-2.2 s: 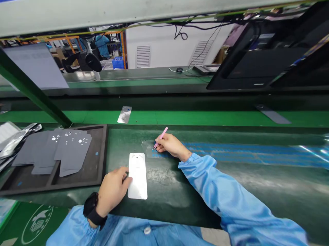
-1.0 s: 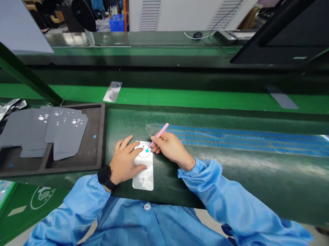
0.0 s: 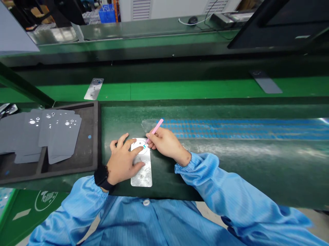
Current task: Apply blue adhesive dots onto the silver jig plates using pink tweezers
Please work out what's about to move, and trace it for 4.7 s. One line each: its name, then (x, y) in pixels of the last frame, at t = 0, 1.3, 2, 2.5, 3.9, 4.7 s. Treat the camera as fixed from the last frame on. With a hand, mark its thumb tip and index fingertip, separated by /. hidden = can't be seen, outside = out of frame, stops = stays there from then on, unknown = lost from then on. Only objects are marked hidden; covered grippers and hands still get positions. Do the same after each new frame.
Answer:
pink tweezers: (155, 131) (145, 152) (155, 72) (188, 109) (164, 120) (162, 139)
silver jig plate: (141, 163) (134, 167) (120, 68) stops
silver jig plate: (64, 139) (64, 139) (69, 137) (63, 135) (148, 174) (148, 175)
left hand: (142, 163)/(143, 150) (144, 163)/(138, 147) (74, 132)/(60, 128) (66, 133)/(61, 119) (153, 172)/(149, 161) (153, 167)/(146, 159)
right hand: (146, 135)/(148, 140) (147, 154)/(143, 147) (143, 82)/(148, 76) (176, 106)/(172, 114) (155, 124)/(157, 128) (152, 143)/(155, 149)

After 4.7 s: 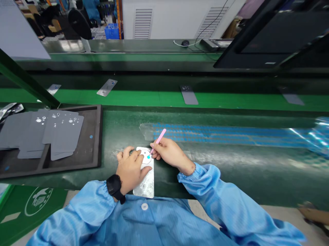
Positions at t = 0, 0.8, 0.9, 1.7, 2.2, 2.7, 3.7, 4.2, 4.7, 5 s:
pink tweezers: (158, 141) (157, 142) (157, 142) (162, 150) (150, 168) (149, 156) (147, 123) (164, 120) (164, 113) (163, 113)
silver jig plate: (144, 173) (145, 172) (145, 172) (146, 170) (146, 171) (145, 174) (101, 82) stops
silver jig plate: (189, 95) (189, 95) (189, 95) (189, 95) (189, 95) (189, 95) (130, 136) (142, 162) (142, 156) (142, 154)
left hand: (149, 167)/(143, 159) (149, 167)/(143, 161) (149, 167)/(143, 161) (148, 167)/(147, 160) (149, 166)/(144, 157) (147, 163)/(140, 154) (126, 137)/(116, 129) (138, 153)/(136, 137) (140, 153)/(143, 144) (140, 153)/(144, 145)
right hand: (149, 144)/(151, 150) (149, 145)/(151, 151) (150, 145)/(151, 151) (159, 152)/(154, 154) (155, 165)/(147, 162) (150, 158)/(147, 151) (145, 127)/(139, 129) (154, 121)/(157, 125) (157, 116)/(158, 118) (156, 116)/(158, 119)

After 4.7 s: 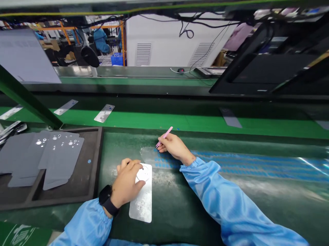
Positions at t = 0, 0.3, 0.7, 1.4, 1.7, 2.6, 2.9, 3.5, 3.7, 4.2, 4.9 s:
pink tweezers: (164, 137) (164, 137) (166, 148) (157, 159) (157, 160) (157, 159) (156, 159) (145, 183) (144, 180) (149, 141) (168, 127)
silver jig plate: (141, 193) (141, 191) (142, 194) (142, 194) (141, 194) (142, 194) (142, 193) (141, 196) (139, 196) (128, 175) (125, 112)
silver jig plate: (63, 162) (63, 162) (63, 162) (63, 162) (63, 162) (63, 162) (63, 162) (63, 162) (63, 162) (63, 162) (63, 155)
left hand: (140, 182)/(143, 171) (139, 181)/(144, 172) (143, 185)/(143, 171) (144, 186)/(143, 172) (143, 187)/(143, 173) (142, 186)/(145, 175) (143, 186)/(146, 178) (144, 185)/(143, 172) (145, 185)/(143, 170) (126, 171)/(123, 156) (65, 154)/(62, 147)
right hand: (158, 139)/(158, 142) (156, 139)/(158, 143) (153, 148)/(158, 155) (149, 161)/(150, 167) (149, 161)/(150, 167) (148, 162)/(150, 167) (150, 161)/(151, 166) (148, 183)/(147, 181) (148, 182)/(146, 181) (139, 147)/(138, 143) (162, 135)/(162, 136)

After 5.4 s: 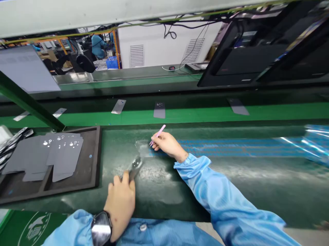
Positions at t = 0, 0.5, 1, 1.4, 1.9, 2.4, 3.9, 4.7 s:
pink tweezers: (158, 135) (157, 136) (158, 136) (153, 152) (152, 152) (152, 152) (151, 151) (150, 174)
silver jig plate: (133, 172) (138, 182) (139, 183) (140, 183) (140, 183) stops
left hand: (124, 186)/(132, 181) (141, 178)/(144, 165) (144, 176)/(140, 167) (145, 176)/(140, 168) (145, 176)/(140, 168) (145, 176)/(140, 170) (145, 176)/(143, 173) (145, 175)/(142, 169)
right hand: (149, 138)/(152, 141) (149, 141)/(151, 143) (148, 139)/(153, 144) (145, 156)/(147, 161) (145, 156)/(146, 161) (145, 156)/(147, 161) (144, 157)/(146, 161) (152, 170)/(147, 171)

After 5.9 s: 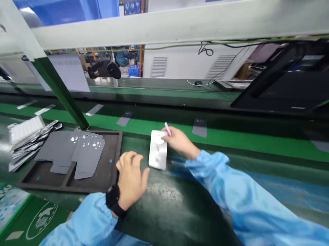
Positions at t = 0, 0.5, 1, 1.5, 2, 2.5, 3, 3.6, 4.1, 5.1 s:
pink tweezers: (168, 130) (198, 135) (208, 142) (190, 156) (182, 159) (187, 162) (175, 171) (175, 171) (175, 171) (164, 199)
silver jig plate: (158, 150) (150, 121) stops
silver jig plate: (125, 118) (124, 116) (131, 126) (166, 211) (167, 209) stops
left hand: (144, 167)/(142, 157) (124, 122)/(121, 117) (121, 130)/(124, 128) (153, 213)/(156, 205) (162, 200)/(162, 185) (164, 201)/(162, 186) (164, 202)/(160, 190) (164, 202)/(159, 191) (164, 202)/(161, 190) (165, 199)/(161, 185)
right hand: (162, 138)/(161, 134) (188, 139)/(188, 139) (202, 138)/(192, 143) (177, 158)/(181, 161) (173, 162)/(175, 165) (174, 163)/(179, 171) (166, 173)/(169, 180) (166, 173)/(169, 180) (166, 174)/(168, 180) (170, 198)/(164, 192)

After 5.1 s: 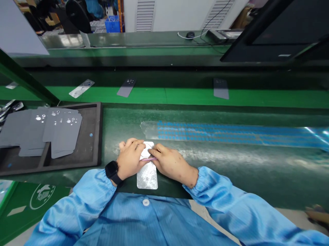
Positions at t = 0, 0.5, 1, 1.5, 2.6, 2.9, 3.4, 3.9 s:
pink tweezers: (148, 159) (149, 159) (154, 136) (157, 80) (172, 112) (171, 111) (171, 111) (167, 132)
silver jig plate: (147, 166) (146, 166) (146, 165) (130, 77) stops
silver jig plate: (126, 87) (126, 87) (126, 87) (112, 82) (147, 161) stops
left hand: (149, 159)/(145, 148) (150, 160)/(145, 150) (144, 153)/(144, 139) (112, 90)/(107, 83) (136, 163)/(140, 157) (143, 155)/(143, 146) (146, 156)/(146, 147) (147, 156)/(144, 150)
right hand: (153, 157)/(148, 153) (153, 158)/(149, 155) (149, 142)/(145, 135) (151, 89)/(153, 87) (162, 116)/(164, 116) (162, 115)/(163, 117) (162, 115)/(163, 118) (156, 131)/(160, 138)

